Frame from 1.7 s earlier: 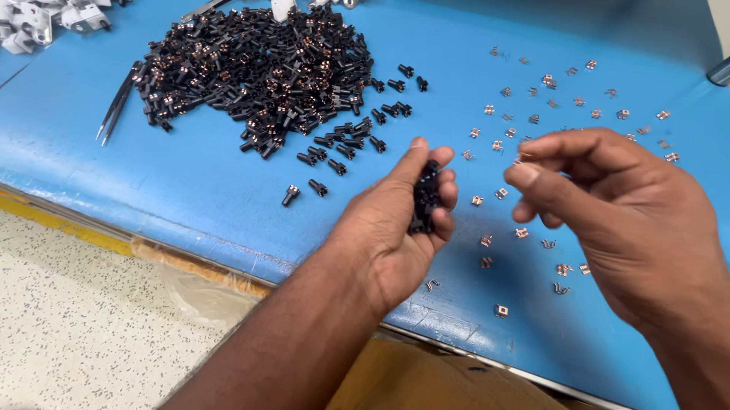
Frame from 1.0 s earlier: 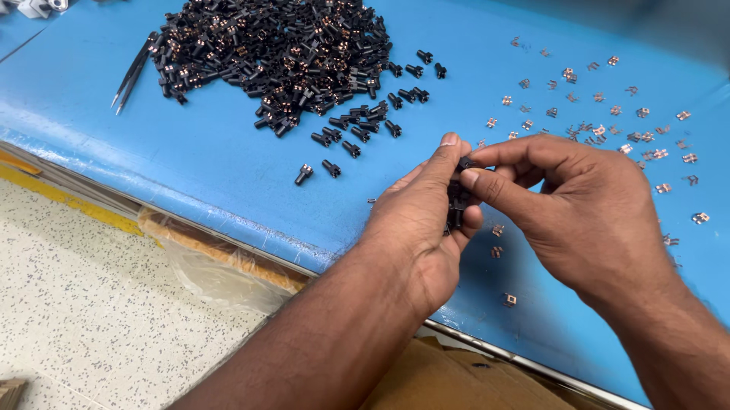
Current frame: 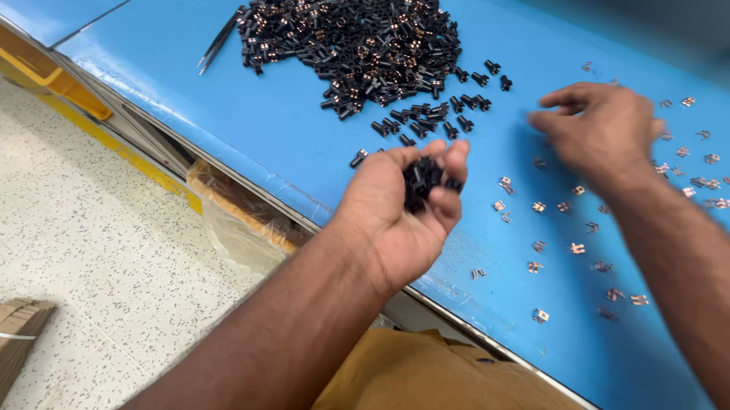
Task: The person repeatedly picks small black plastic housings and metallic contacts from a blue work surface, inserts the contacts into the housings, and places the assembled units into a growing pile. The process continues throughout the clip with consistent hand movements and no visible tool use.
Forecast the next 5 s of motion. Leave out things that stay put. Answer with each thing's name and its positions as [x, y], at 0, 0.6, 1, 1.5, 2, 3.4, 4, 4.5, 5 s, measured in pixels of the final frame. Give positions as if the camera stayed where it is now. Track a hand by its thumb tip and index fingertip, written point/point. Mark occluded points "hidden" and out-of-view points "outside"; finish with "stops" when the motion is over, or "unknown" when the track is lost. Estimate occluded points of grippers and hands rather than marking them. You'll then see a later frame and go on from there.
handful of black plastic housings: [423, 182] [470, 184] [487, 210] [477, 193] [477, 204] [436, 213] [462, 222] [445, 211] [429, 216]
small copper contact: hidden hidden [566, 113] [580, 117] [538, 157] hidden hidden hidden hidden
black plastic housing: hidden hidden [516, 169] [522, 134] [530, 154] [459, 89] hidden hidden hidden
black plastic housing: hidden hidden hidden hidden hidden hidden [504, 180] [487, 162] [497, 193]
left hand: [419, 149]/[436, 142] [479, 156]/[490, 158] [505, 163]/[510, 171] [509, 141]/[513, 139] [523, 162]/[521, 155] [456, 160]/[465, 171] [495, 170]/[500, 180] [480, 167]/[482, 165] [491, 201]/[491, 196]
right hand: [531, 123]/[544, 109] [570, 129]/[574, 110] [574, 115]/[573, 104] [602, 123]/[586, 108] [558, 162]/[546, 145] [469, 91]/[475, 81] [586, 110]/[593, 102] [525, 159]/[516, 152] [506, 203]/[521, 174]

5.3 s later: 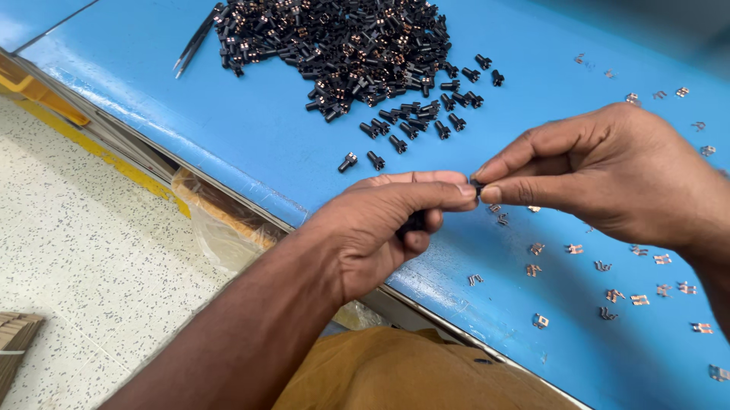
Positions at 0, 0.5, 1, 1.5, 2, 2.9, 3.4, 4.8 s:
handful of black plastic housings: [412, 222] [403, 204] [415, 207] [447, 204] [447, 199] [431, 214] [421, 212] [429, 212]
black plastic housing: [476, 186] [485, 126] hidden hidden hidden hidden hidden hidden
small copper contact: [544, 138] [544, 138] [544, 138] [538, 137] [513, 132] hidden hidden hidden
black plastic housing: hidden hidden hidden hidden [488, 144] [501, 98] hidden hidden
left hand: [468, 196]/[462, 190] [413, 169]/[430, 174] [420, 168]/[429, 172] [466, 149]/[479, 152] [476, 141]/[489, 147] [438, 179]/[455, 180] [436, 162]/[451, 170] [461, 149]/[465, 149]
right hand: [496, 192]/[488, 176] [493, 137]/[500, 128] [562, 126]/[567, 113] [546, 139]/[548, 126] [529, 141]/[524, 125] [500, 100]/[513, 94] [585, 91]/[592, 84] [510, 141]/[511, 125]

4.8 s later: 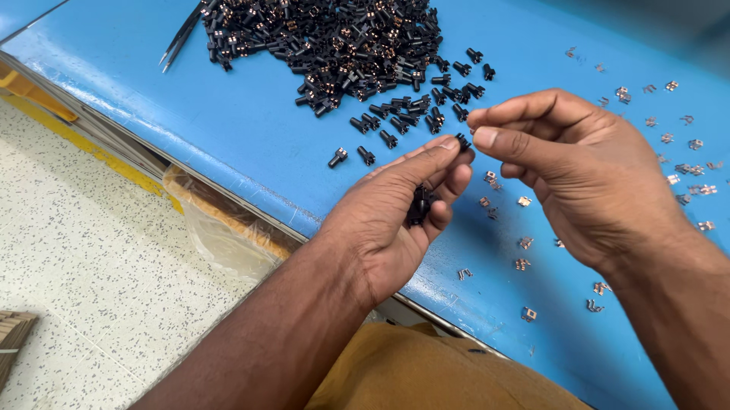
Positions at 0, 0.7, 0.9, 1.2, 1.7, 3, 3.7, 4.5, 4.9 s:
handful of black plastic housings: [419, 206] [436, 221] [426, 193] [413, 204] [382, 150] [542, 159] [680, 272] [445, 167] [426, 149]
black plastic housing: [462, 142] [485, 175] [507, 101] [470, 113] hidden hidden hidden hidden hidden
small copper contact: hidden hidden hidden hidden [576, 58] [626, 79] outside hidden hidden
black plastic housing: hidden hidden hidden [421, 165] [395, 108] [605, 87] outside [488, 90] hidden
black plastic housing: hidden hidden hidden hidden hidden hidden hidden [462, 139] [462, 85]
left hand: [449, 144]/[454, 143] [470, 175]/[471, 171] [437, 157]/[455, 159] [412, 141]/[440, 155] [390, 76]/[410, 99] [600, 61]/[578, 100] outside [457, 137]/[472, 118] [441, 91]/[453, 92]
right hand: [498, 135]/[499, 119] [505, 169]/[502, 158] [512, 110]/[516, 98] [494, 118]/[500, 107] [573, 53]/[584, 49] [632, 88]/outside outside [499, 90]/[508, 81] [622, 70]/[619, 50]

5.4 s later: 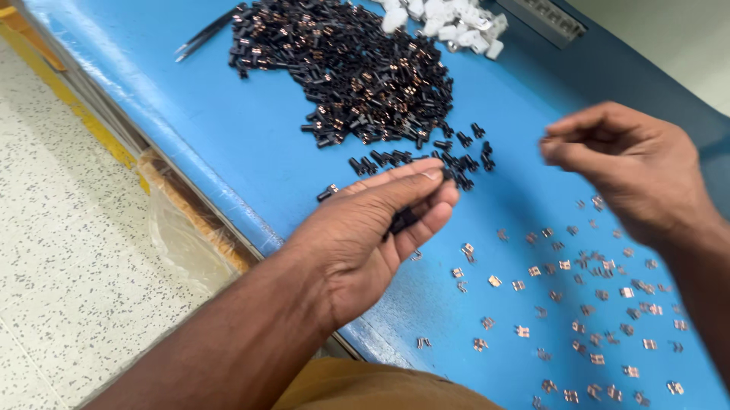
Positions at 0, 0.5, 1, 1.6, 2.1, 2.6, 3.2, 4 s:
handful of black plastic housings: [400, 221] [410, 246] [389, 263] [350, 220] [381, 244] [397, 236] hidden hidden
small copper contact: [544, 141] [471, 213] hidden hidden hidden hidden hidden hidden
black plastic housing: [446, 173] [467, 217] [453, 216] hidden hidden hidden hidden hidden
small copper contact: hidden hidden hidden hidden hidden [481, 195] [470, 221] hidden
black plastic housing: hidden hidden hidden hidden [427, 190] [449, 196] [463, 220] [467, 239]
left hand: [430, 173]/[440, 170] [457, 213]/[458, 208] [425, 231]/[429, 230] [383, 173]/[390, 169] [435, 191]/[437, 180] [441, 197]/[453, 200] [455, 226]/[434, 202] [449, 238]/[434, 209]
right hand: [557, 153]/[557, 142] [484, 226]/[475, 203] [470, 229]/[464, 222] [533, 219]/[543, 206] [553, 219]/[561, 219] [501, 198]/[487, 189] [492, 230]/[490, 162] [487, 243]/[472, 193]

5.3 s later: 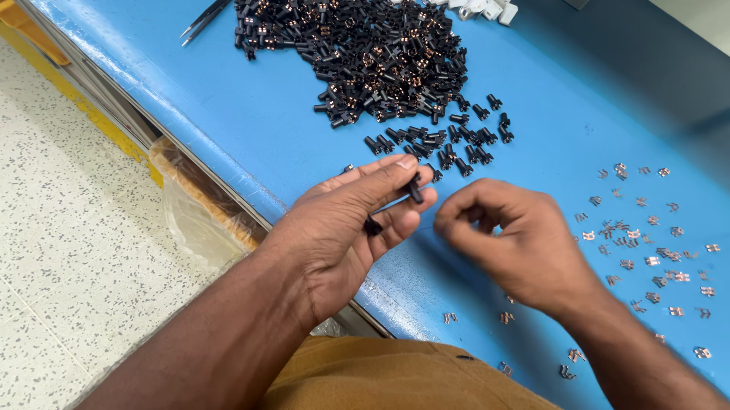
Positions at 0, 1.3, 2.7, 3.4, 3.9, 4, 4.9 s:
handful of black plastic housings: [373, 225] [402, 224] [358, 216] [380, 233] [389, 240] [391, 241] hidden
black plastic housing: [414, 189] [447, 166] hidden hidden hidden hidden hidden
black plastic housing: hidden hidden [377, 166] [422, 185] [443, 235] [456, 195] hidden
left hand: [403, 167]/[408, 168] [433, 152]/[441, 164] [384, 174]/[385, 167] [420, 196]/[422, 189] [432, 244]/[430, 238] [421, 222]/[423, 215] [421, 172]/[424, 174]
right hand: [447, 224]/[447, 220] [465, 185]/[469, 162] [415, 226]/[408, 217] [445, 182]/[442, 177] [463, 240]/[448, 230] [470, 210]/[466, 202] [520, 210]/[522, 193]

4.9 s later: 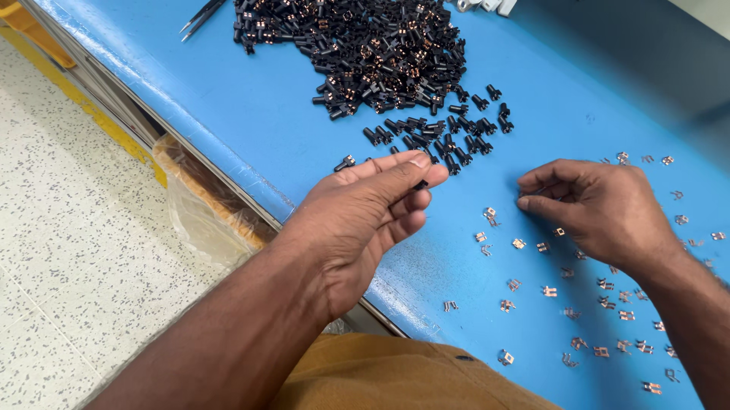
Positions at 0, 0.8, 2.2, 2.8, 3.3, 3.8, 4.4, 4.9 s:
handful of black plastic housings: hidden hidden hidden hidden [456, 133] [422, 227] [417, 289] [453, 278]
small copper contact: [520, 196] [457, 164] hidden hidden hidden hidden hidden hidden
black plastic housing: [420, 184] [452, 167] hidden hidden hidden hidden hidden hidden
small copper contact: [651, 388] [651, 388] [651, 388] [651, 388] [651, 388] outside [659, 397] [632, 328]
black plastic housing: hidden hidden hidden hidden hidden hidden [472, 259] [521, 244]
left hand: [420, 161]/[424, 164] [441, 165]/[430, 150] unknown
right hand: [522, 201]/[524, 184] [473, 178]/[471, 155] outside outside outside outside [657, 409]/outside [632, 314]/[632, 309]

